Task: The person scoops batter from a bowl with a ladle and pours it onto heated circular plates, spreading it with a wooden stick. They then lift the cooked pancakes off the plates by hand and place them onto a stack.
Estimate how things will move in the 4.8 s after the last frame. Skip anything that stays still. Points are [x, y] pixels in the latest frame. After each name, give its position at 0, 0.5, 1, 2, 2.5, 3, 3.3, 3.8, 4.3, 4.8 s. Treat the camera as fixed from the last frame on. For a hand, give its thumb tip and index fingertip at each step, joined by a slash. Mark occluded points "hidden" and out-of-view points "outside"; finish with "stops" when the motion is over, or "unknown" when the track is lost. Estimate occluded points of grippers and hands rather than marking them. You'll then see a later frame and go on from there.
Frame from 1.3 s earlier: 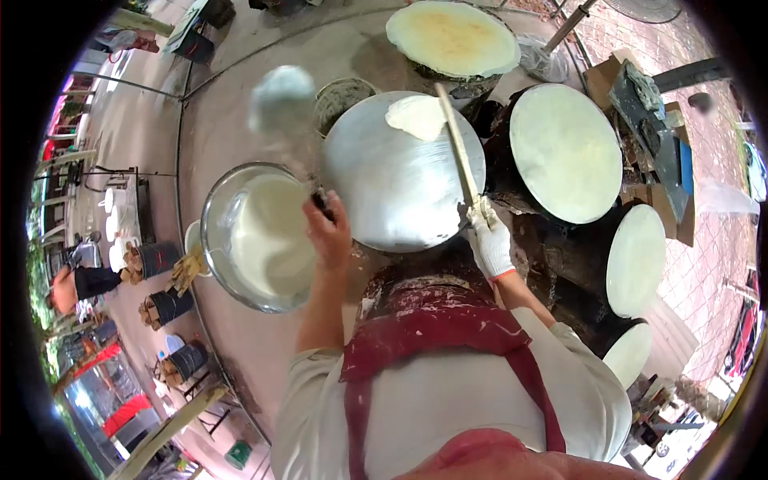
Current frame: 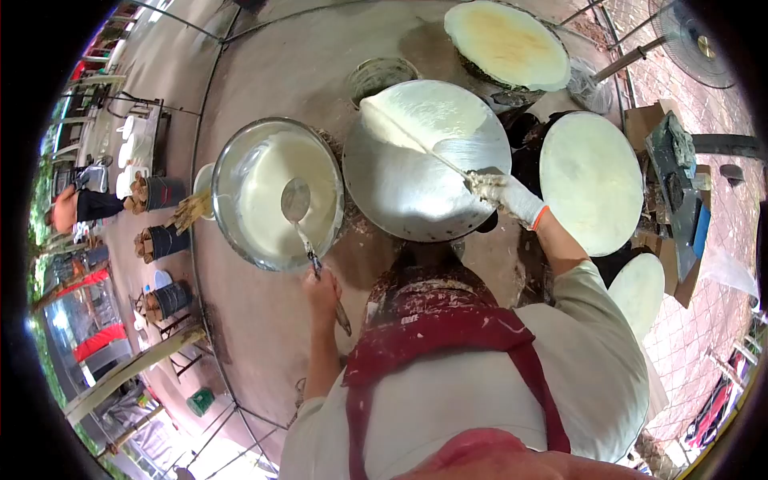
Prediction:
metal ladle: [307, 244] [307, 255] [335, 202] [267, 264] [281, 287] [326, 294] [339, 284] [344, 289] [389, 226] [427, 192]
wooden spreading stick: [426, 149] [433, 167] [463, 153] [364, 188] [407, 209] [476, 188] [469, 210] [429, 130] [504, 172] [467, 201]
left hand: [326, 265]/[327, 270] [328, 276]/[330, 284] [338, 226]/[332, 225] [280, 282]/[282, 286] [296, 301]/[297, 305] [345, 312]/[344, 316] [357, 307]/[356, 311] [363, 311]/[361, 315] [404, 236]/[399, 248] [433, 204]/[430, 213]
right hand: [478, 192]/[471, 185] [498, 183]/[486, 176] [507, 164]/[495, 153] [378, 243]/[388, 242] [437, 265]/[443, 267] [505, 233]/[509, 233] [501, 244]/[507, 226] [474, 187]/[484, 169] [522, 219]/[516, 216] [479, 262]/[478, 252]

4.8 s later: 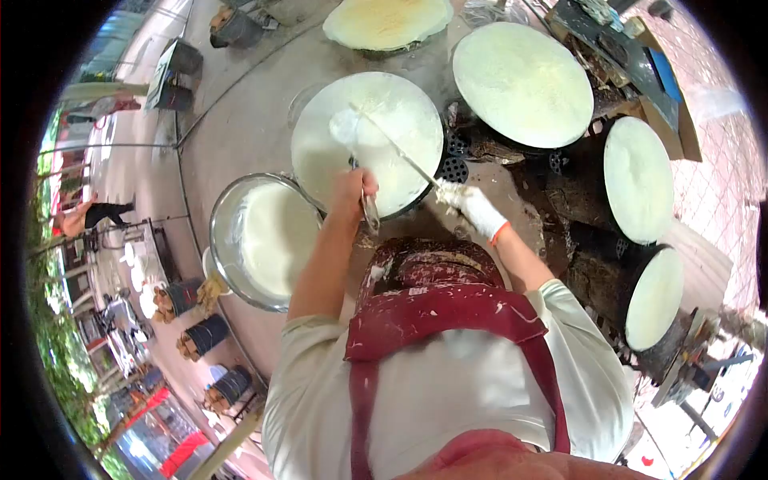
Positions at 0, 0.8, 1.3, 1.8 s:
metal ladle: [354, 162] [293, 195] [398, 203] [603, 389]
wooden spreading stick: [402, 154] [394, 163] [473, 249] [575, 397]
left hand: [366, 169]/[366, 177] [279, 216]/[282, 220] [377, 242]/[383, 250] [595, 385]/[592, 398]
right hand: [443, 200]/[441, 194] [412, 224]/[418, 211] [468, 308]/[486, 290] [536, 417]/[540, 419]

